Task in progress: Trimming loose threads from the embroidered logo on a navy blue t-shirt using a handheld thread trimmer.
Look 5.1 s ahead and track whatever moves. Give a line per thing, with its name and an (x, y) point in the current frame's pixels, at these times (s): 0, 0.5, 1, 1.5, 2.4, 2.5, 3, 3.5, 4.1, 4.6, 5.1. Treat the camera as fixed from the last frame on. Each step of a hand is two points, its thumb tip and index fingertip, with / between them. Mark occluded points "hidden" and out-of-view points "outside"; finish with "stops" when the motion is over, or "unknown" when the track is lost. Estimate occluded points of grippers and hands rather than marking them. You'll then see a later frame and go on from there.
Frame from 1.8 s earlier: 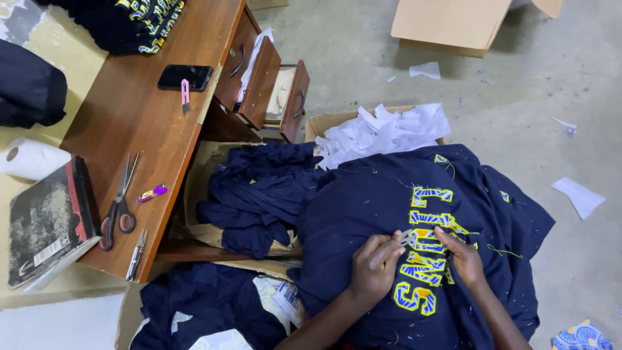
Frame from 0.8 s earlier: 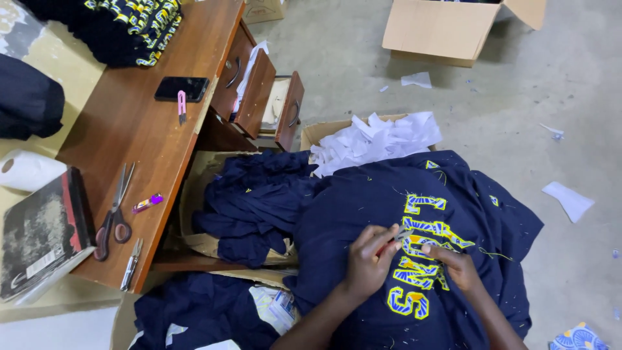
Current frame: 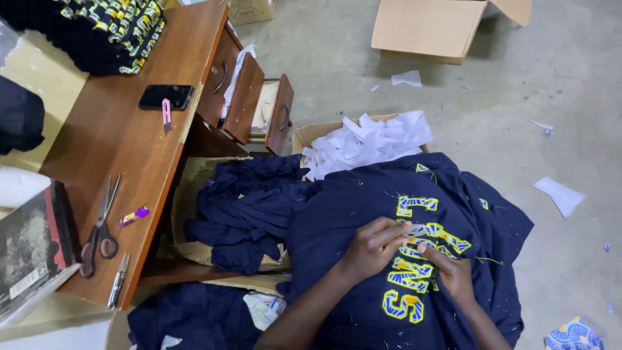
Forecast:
small red thread trimmer: (409, 232) (418, 230) (421, 229) (412, 238) (406, 236) (408, 233) (408, 234) (387, 232) (392, 228) (408, 207) (412, 206)
left hand: (404, 236)/(410, 225) (409, 236)/(417, 225) (411, 235)/(418, 224) (402, 243)/(407, 230) (397, 241)/(402, 229) (397, 240)/(405, 231) (399, 239)/(405, 230) (393, 231)/(391, 216) (395, 231)/(398, 219) (401, 209)/(410, 199) (402, 211)/(413, 201)
right hand: (420, 255)/(421, 239) (422, 246)/(424, 234) (422, 247)/(425, 236) (434, 234)/(435, 222) (420, 242)/(420, 225) (420, 244)/(421, 228) (418, 240)/(420, 224) (419, 247)/(414, 231) (413, 211)/(415, 207) (413, 221)/(420, 204) (420, 221)/(425, 206)

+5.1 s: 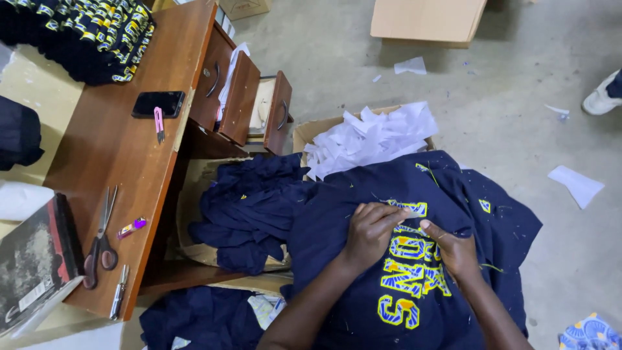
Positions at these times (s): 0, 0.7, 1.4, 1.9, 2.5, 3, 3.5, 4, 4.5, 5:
left hand: (398, 218)/(409, 209) (392, 213)/(399, 201) (395, 214)/(401, 204) (392, 214)/(401, 204) (391, 214)/(400, 204) stops

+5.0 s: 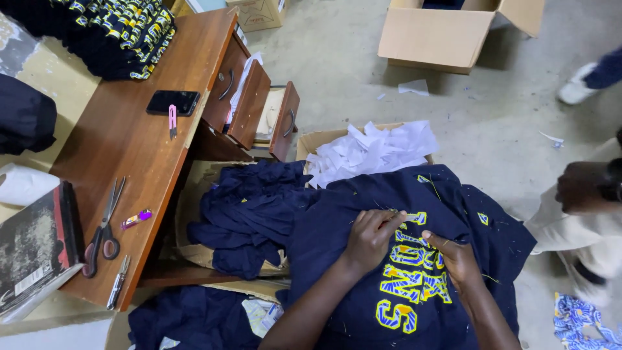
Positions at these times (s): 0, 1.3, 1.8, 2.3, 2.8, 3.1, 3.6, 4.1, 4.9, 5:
small red thread trimmer: (407, 218) (412, 217) (414, 216) (421, 218) (421, 220) (380, 203) (380, 202) (385, 226) (388, 222) (391, 221)
left hand: (390, 220)/(405, 213) (401, 222)/(412, 210) (396, 219)/(412, 208) (414, 225)/(422, 214) (406, 226)/(419, 217) (381, 210)/(385, 195) (380, 208)/(382, 193) (378, 231)/(387, 218) (385, 230)/(388, 217) (386, 230)/(390, 215)
right hand: (424, 233)/(420, 220) (424, 232)/(428, 220) (425, 230)/(427, 219) (424, 231)/(429, 216) (423, 230)/(429, 217) (440, 221)/(438, 224) (425, 245)/(419, 237) (437, 235)/(431, 229) (436, 233)/(422, 234) (432, 233)/(419, 234)

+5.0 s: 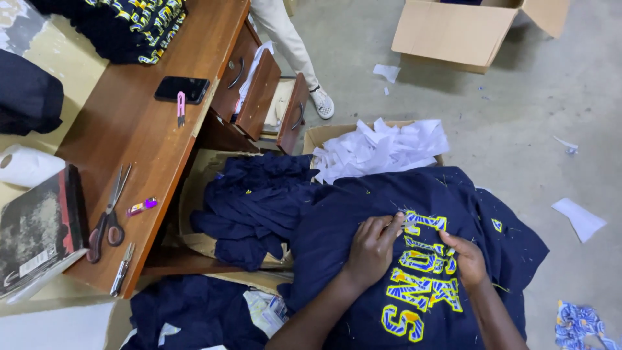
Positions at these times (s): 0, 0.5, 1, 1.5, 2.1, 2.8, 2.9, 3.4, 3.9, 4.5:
right hand: (441, 234)/(428, 235) (444, 231)/(426, 232) (441, 239)/(425, 240) (444, 242)/(425, 242) stops

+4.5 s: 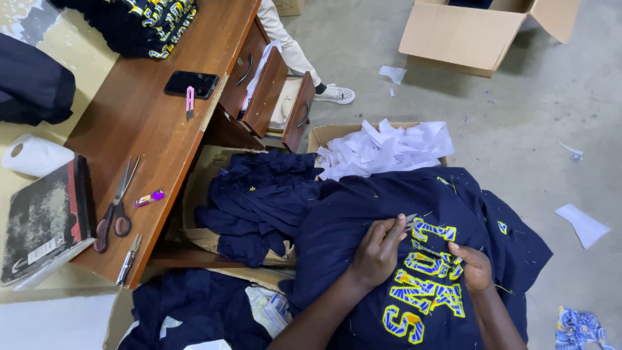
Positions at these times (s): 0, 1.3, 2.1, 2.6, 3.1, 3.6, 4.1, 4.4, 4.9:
small red thread trimmer: (406, 223) (408, 235) (413, 232) stops
left hand: (401, 231)/(403, 217) (398, 240)/(405, 228) (405, 239)/(410, 226) (405, 237)/(409, 224) (403, 237)/(411, 225) (407, 240)/(408, 223) (412, 244)/(411, 230) (412, 244)/(413, 229) (415, 243)/(417, 229)
right hand: (450, 244)/(439, 241) (449, 246)/(446, 231) (450, 247)/(446, 233) (450, 247)/(447, 234) (449, 248)/(448, 235) (454, 231)/(442, 230) (461, 233)/(450, 232) stops

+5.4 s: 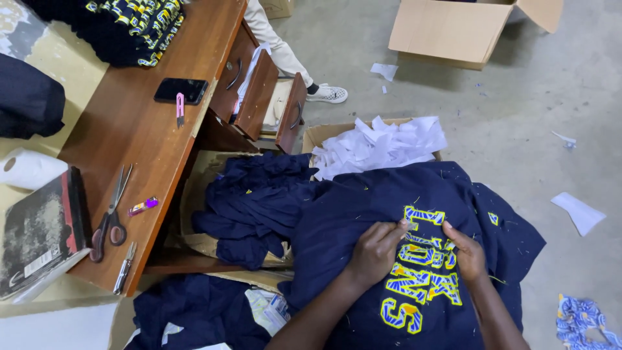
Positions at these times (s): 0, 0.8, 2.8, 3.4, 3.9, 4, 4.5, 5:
navy t-shirt with yellow LIONS logo: (407, 249) (409, 249) (404, 246) (400, 243) (413, 246) (413, 246) (413, 246) (420, 240)
small red thread trimmer: (408, 227) (416, 173) hidden hidden hidden hidden hidden (403, 327)
left hand: (404, 233)/(409, 225) (401, 212)/(413, 188) (386, 323)/(399, 332) (396, 316)/(399, 323) (403, 314)/(401, 323) (407, 319)/(404, 326) (404, 320)/(404, 327) (415, 339)/(417, 305)
right hand: (457, 226)/(446, 227) (467, 226)/(449, 236) (461, 204)/(449, 196) (503, 196)/(516, 192) (454, 254)/(441, 246) (523, 260)/(533, 268) (452, 258)/(443, 234) (501, 259)/(500, 240)

